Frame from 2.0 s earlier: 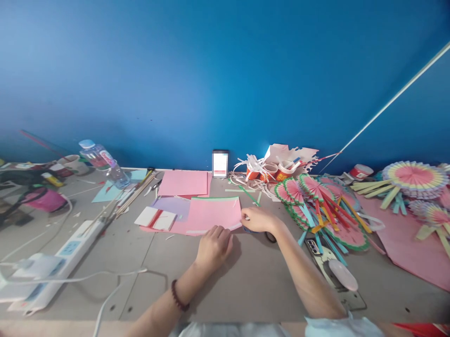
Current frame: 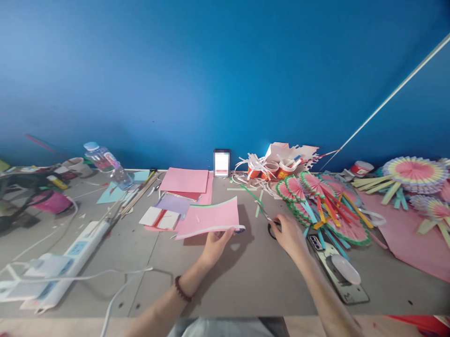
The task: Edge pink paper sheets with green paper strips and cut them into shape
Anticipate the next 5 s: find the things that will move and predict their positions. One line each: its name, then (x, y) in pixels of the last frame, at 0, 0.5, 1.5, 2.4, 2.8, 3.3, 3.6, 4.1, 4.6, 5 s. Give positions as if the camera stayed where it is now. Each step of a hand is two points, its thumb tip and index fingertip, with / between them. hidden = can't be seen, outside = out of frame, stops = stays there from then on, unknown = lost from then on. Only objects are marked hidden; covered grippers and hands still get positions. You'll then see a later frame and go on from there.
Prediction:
pink paper sheet with green edge: (210, 218) (207, 218) (201, 217) (204, 214) (205, 215) (204, 219) (203, 219) stops
black-handled scissors: (271, 225) (275, 228) (239, 253) stops
left hand: (234, 228)/(236, 232) (228, 224)/(230, 231) (215, 216)/(220, 228) (218, 218)/(219, 227) (222, 221)/(224, 228) (223, 223)/(225, 231) (221, 224)/(221, 230) (221, 225)/(222, 228) stops
right hand: (270, 222)/(271, 224) (277, 230)/(279, 232) (246, 267)/(239, 271) (248, 260)/(239, 270) (246, 259)/(239, 267) (243, 260)/(239, 267) (241, 259)/(241, 266) (240, 258)/(243, 266) stops

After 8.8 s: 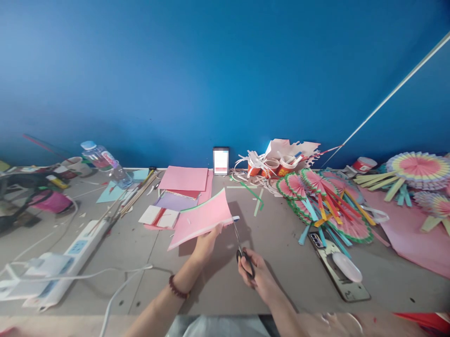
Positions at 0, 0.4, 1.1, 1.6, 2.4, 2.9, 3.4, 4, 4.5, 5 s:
black-handled scissors: (241, 250) (241, 250) (242, 250) (246, 250) (246, 251) (244, 253) (243, 256) (284, 223) (281, 218) (283, 223)
left hand: (220, 222)/(223, 227) (221, 223)/(223, 226) (222, 223)/(225, 226) (224, 223)/(229, 225) (220, 223)/(217, 226) (218, 223)/(220, 230) (217, 220)/(217, 230) (218, 220)/(218, 234) (220, 223)/(222, 238) (226, 226)/(226, 242)
right hand: (241, 255)/(244, 265) (240, 256)/(244, 265) (244, 256)/(243, 265) (250, 256)/(246, 269) (256, 254)/(244, 273) (254, 256)/(239, 270) (253, 259)/(236, 271) (279, 226)/(288, 233) (277, 220)/(279, 218) (238, 231)/(240, 238)

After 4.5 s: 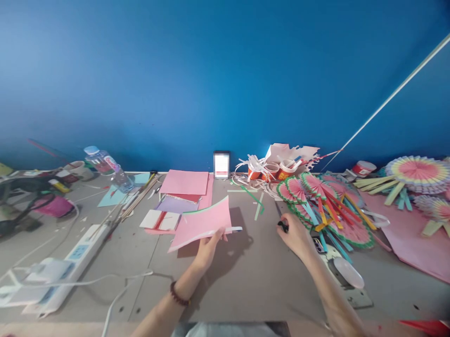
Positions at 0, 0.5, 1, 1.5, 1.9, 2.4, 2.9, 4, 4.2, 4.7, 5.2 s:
pink paper sheet with green edge: (202, 224) (209, 224) (215, 229) (219, 231) (223, 238) (222, 236) (226, 236) (259, 224) (264, 230) (266, 229) (255, 228)
thin roll of double-sided tape: hidden (234, 238) (248, 243) (240, 198) (195, 182) stops
small white paper scrap: hidden hidden hidden hidden hidden hidden hidden hidden hidden (254, 208) (235, 186)
left hand: (221, 227)/(223, 242) (227, 231)/(227, 246) (230, 236)/(233, 252) (241, 248)/(244, 254) (246, 258)/(250, 262) (245, 255)/(250, 257) (244, 263)/(247, 245) (237, 239)/(240, 239) (240, 245)/(243, 246) (240, 244)/(242, 249) (243, 245)/(238, 255)
right hand: (278, 225)/(280, 222) (239, 236)/(241, 243) (249, 240)/(258, 242) (246, 201)/(245, 205) (199, 194)/(196, 189) (216, 208)/(214, 206) (242, 218)/(240, 219) (252, 197)/(251, 190) (252, 190)/(244, 198) (252, 200)/(251, 202) (236, 186)/(235, 186)

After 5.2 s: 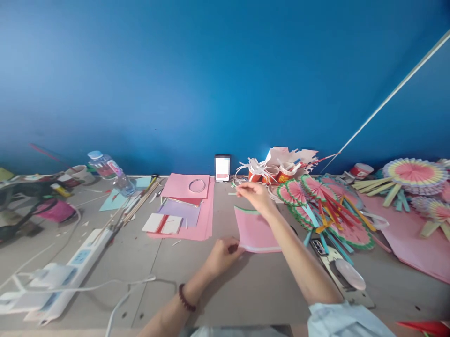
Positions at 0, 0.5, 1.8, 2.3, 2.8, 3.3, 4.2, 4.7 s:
pink paper sheet with green edge: (257, 231) (262, 230) (254, 221) stops
small white paper scrap: (237, 189) (187, 223) stops
left hand: (245, 248)/(240, 258) (239, 241)/(237, 246) (235, 237)/(238, 243) (236, 237)/(238, 244) (237, 237)/(241, 244) (236, 238)/(240, 243) (237, 238)/(241, 241) (236, 233)/(239, 241)
right hand: (238, 189)/(237, 189) (206, 224)/(197, 217) (242, 236)/(234, 238) (242, 236)/(234, 238) (242, 236)/(238, 239) (242, 237)/(237, 239) (241, 235)/(237, 234) (240, 237)/(236, 233)

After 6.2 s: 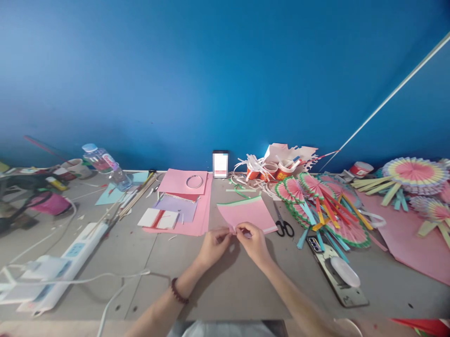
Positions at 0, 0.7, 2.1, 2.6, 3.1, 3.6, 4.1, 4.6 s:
pink paper sheet with green edge: (247, 215) (244, 213) (239, 221) stops
white tape backing strip: (264, 230) (284, 213) (203, 196) (260, 142) (252, 162) hidden hidden hidden
green paper strip: (243, 192) (243, 192) hidden hidden hidden hidden (239, 185) (254, 172)
left hand: (234, 233)/(238, 237) (222, 227)/(226, 231) (208, 202)/(207, 204) (262, 161)/(264, 161) (263, 172)/(259, 164) (237, 173)/(240, 171) (212, 215)/(220, 214) (215, 212)/(221, 208)
right hand: (239, 230)/(237, 233) (307, 207)/(308, 208) (236, 196)/(231, 196) unknown

